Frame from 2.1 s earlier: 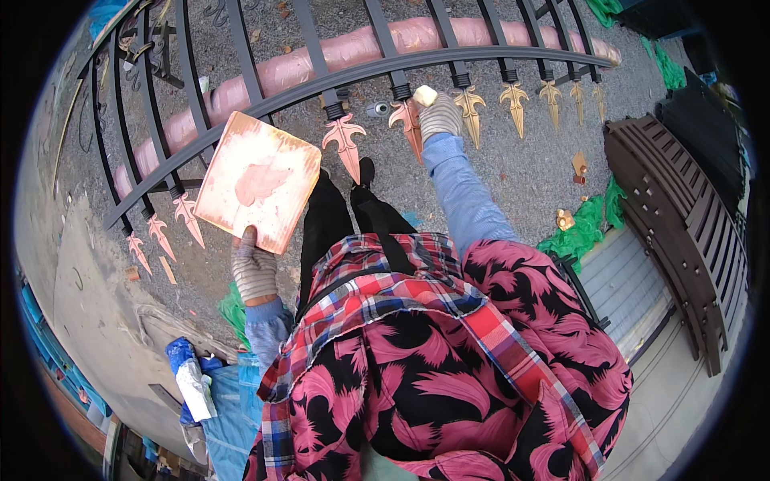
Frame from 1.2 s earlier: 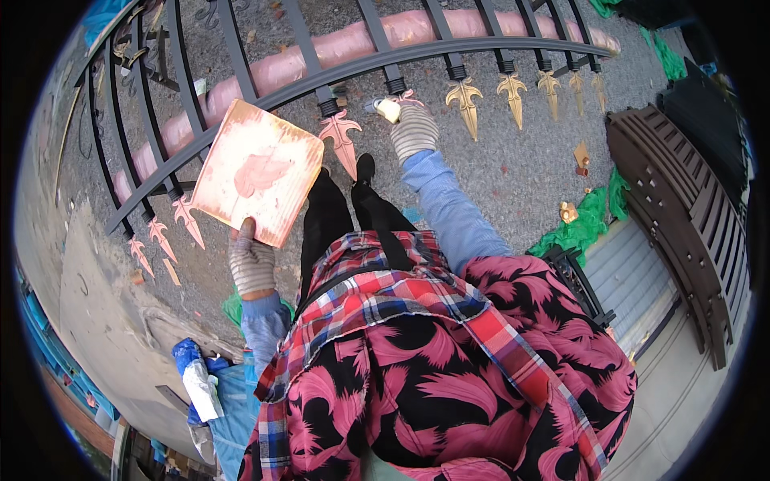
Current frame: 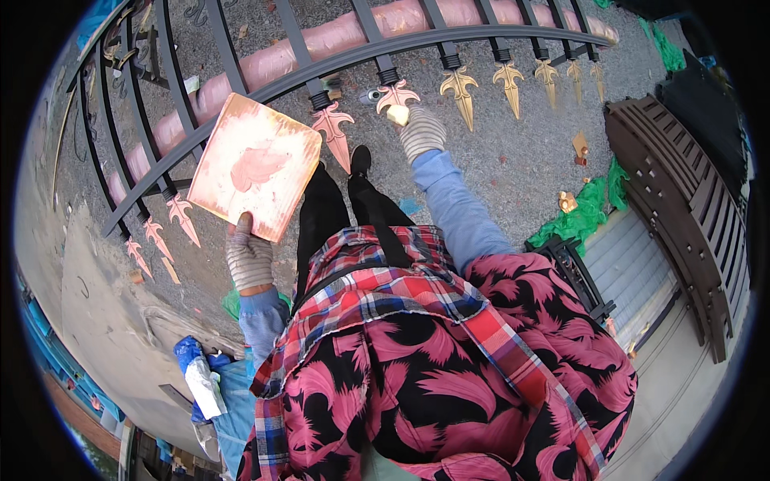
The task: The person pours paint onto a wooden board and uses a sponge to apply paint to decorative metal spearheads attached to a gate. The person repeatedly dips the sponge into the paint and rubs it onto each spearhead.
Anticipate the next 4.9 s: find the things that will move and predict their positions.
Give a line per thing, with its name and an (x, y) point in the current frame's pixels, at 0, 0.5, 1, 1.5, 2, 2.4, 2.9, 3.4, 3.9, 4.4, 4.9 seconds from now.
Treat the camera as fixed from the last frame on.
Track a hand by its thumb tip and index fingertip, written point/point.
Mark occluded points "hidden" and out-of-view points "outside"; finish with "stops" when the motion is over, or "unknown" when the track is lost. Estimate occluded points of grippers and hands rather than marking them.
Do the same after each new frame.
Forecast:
square paint-covered board: (255, 167) (262, 162) (262, 162) (262, 160) (259, 160) (253, 163) (258, 160) (260, 163) (261, 165) (269, 140) (278, 134)
small yellow sponge: (397, 114) (407, 143) (453, 82) (431, 87) (467, 67) (450, 77) (457, 89) (457, 120) (451, 110) (443, 98) (473, 95)
left hand: (245, 215)/(238, 201) (250, 212)/(243, 197) (250, 213)/(245, 197) (251, 211)/(244, 194) (250, 212)/(241, 196) (247, 216)/(238, 201) (249, 214)/(240, 197) (252, 215)/(244, 199) (260, 215)/(244, 196) (260, 193)/(251, 170) (262, 186)/(254, 166)
right hand: (396, 123)/(410, 109) (404, 151)/(416, 140) (444, 90)/(456, 81) (433, 88)/(442, 79) (462, 72)/(473, 72) (453, 81)/(461, 76) (450, 95)/(465, 92) (450, 116)/(462, 114) (449, 117)/(457, 114) (454, 116)/(461, 116) (460, 99)/(475, 94)

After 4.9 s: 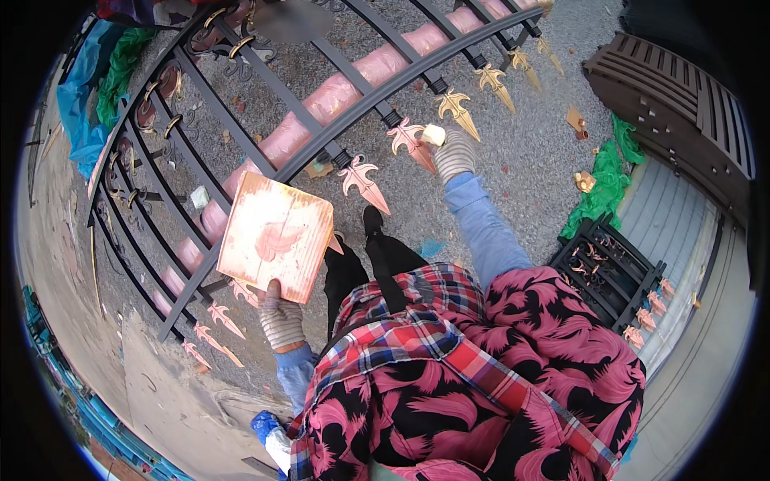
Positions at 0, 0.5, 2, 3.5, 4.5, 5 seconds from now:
square paint-covered board: (276, 237) (276, 247) (271, 267) (332, 295) (350, 206) (345, 200)
small yellow sponge: (433, 136) (399, 146) (430, 142) (352, 291) (448, 114) (439, 108)
left hand: (275, 284)/(266, 267) (276, 292)/(267, 278) (281, 297)/(270, 283) (351, 331)/(339, 315) (353, 257)/(342, 247) (345, 247)/(335, 238)
right hand: (422, 145)/(436, 134) (404, 157)/(404, 145) (440, 148)/(449, 149) (361, 306)/(347, 281) (451, 122)/(456, 113) (440, 119)/(445, 108)

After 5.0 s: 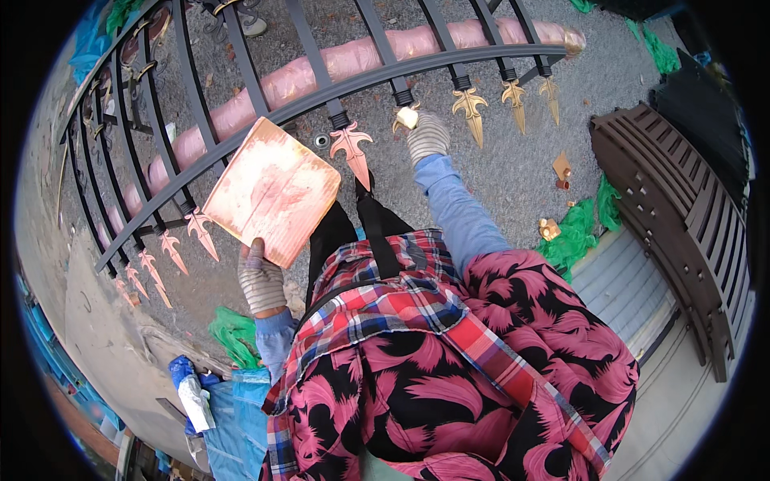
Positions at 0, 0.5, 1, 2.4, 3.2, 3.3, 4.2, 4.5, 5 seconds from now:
square paint-covered board: (272, 192) (262, 198) (259, 207) (266, 201) (266, 202) (269, 197) (281, 187) (285, 185) (302, 180)
small yellow sponge: (407, 118) (441, 115) (420, 112) (384, 118) (434, 117) (414, 132) (421, 121) (450, 159) (471, 201)
left hand: (258, 240)/(254, 227) (251, 248)/(247, 235) (251, 255)/(246, 243) (253, 250)/(250, 237) (254, 250)/(251, 239) (257, 247)/(254, 235) (264, 237)/(259, 222) (265, 238)/(260, 223) (268, 223)/(269, 211)
right hand: (403, 130)/(413, 120) (426, 123)/(433, 115) (420, 119)/(434, 113) (393, 124)/(401, 112) (423, 128)/(437, 126) (416, 139)/(427, 130) (420, 134)/(431, 129) (435, 167)/(446, 164) (462, 207)/(475, 202)

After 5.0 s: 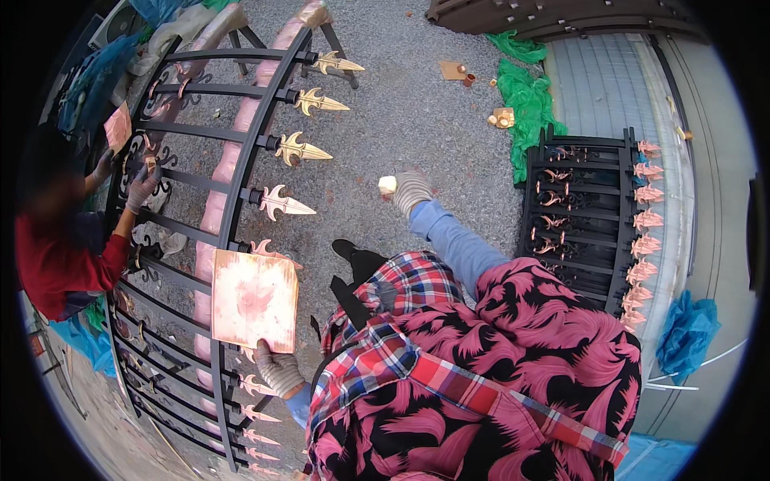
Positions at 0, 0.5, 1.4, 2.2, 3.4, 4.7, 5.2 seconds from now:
square paint-covered board: (255, 301) (241, 298) (254, 267) (264, 278) (261, 286) stops
small yellow sponge: (387, 185) (386, 130) (338, 125) (298, 142) (294, 179) (306, 135) (305, 122)
left hand: (260, 343)/(258, 336) (255, 338)/(250, 330) (274, 300)/(265, 295) (277, 315)/(276, 307) (275, 322)/(273, 317) stops
right hand: (385, 197)/(392, 181) (382, 144)/(390, 129) (337, 137)/(340, 121) (305, 153)/(306, 136) (297, 173)/(288, 171) (304, 148)/(309, 134) (303, 133)/(309, 123)

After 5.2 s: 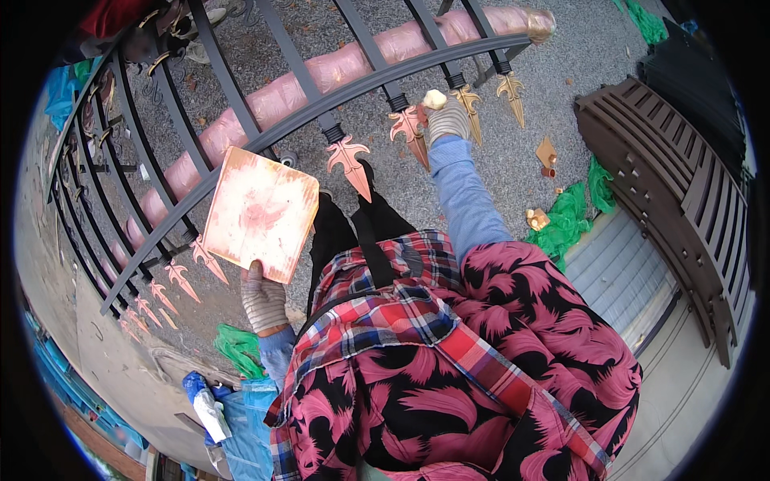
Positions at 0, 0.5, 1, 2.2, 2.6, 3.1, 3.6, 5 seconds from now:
square paint-covered board: (261, 214) (258, 217) (249, 227) (256, 216) (251, 221) (258, 208) (272, 192) (259, 208)
small yellow sponge: (433, 100) (419, 137) (401, 122) (436, 105) (454, 134) (440, 143) (419, 143) (399, 126)
left hand: (256, 262)/(250, 244) (252, 265)/(248, 249) (246, 276)/(242, 259) (250, 270)/(243, 252) (247, 270)/(243, 254) (249, 260)/(245, 244) (258, 244)/(254, 228) (252, 258)/(246, 242)
right hand: (422, 107)/(434, 104) (408, 144)/(419, 127) (402, 128)/(408, 117) (419, 113)/(435, 110) (434, 135)/(447, 136) (431, 153)/(444, 153) (425, 154)/(432, 148) (410, 126)/(406, 115)

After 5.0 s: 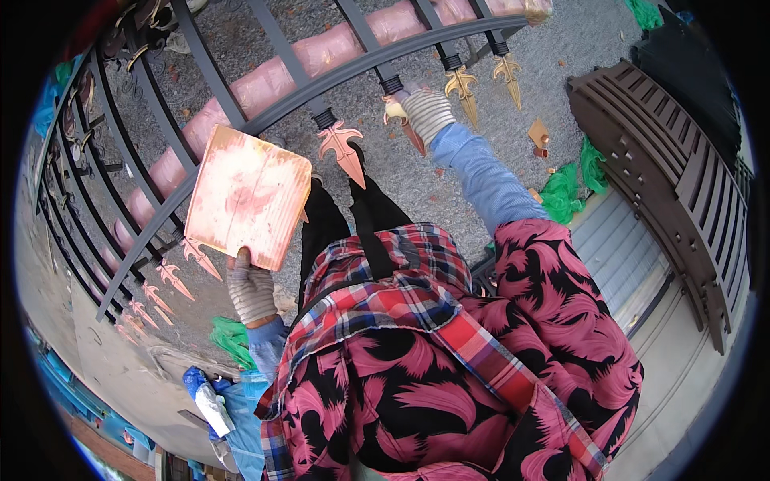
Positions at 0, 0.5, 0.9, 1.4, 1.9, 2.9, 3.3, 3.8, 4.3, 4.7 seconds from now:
square paint-covered board: (249, 197) (245, 208) (244, 207) (242, 208) (247, 199) (244, 205) (250, 197) (276, 174) (287, 175) (266, 195)
small yellow sponge: (395, 108) (415, 101) (413, 107) (389, 121) (417, 95) (428, 100) (445, 153) (431, 143) (314, 169) (436, 137)
left hand: (244, 251)/(237, 234) (242, 255)/(236, 240) (241, 259)/(234, 241) (237, 263)/(228, 243) (239, 255)/(232, 234) (238, 258)/(231, 239) (245, 250)/(238, 231) (266, 227)/(256, 211) (289, 223)/(278, 203) (263, 246)/(252, 233)
right hand: (406, 108)/(402, 97) (419, 103)/(417, 90) (412, 113)/(416, 98) (403, 121)/(401, 107) (412, 105)/(426, 95) (417, 110)/(428, 105) (433, 153)/(442, 146) (417, 155)/(424, 141) (307, 191)/(315, 163) (419, 151)/(431, 134)

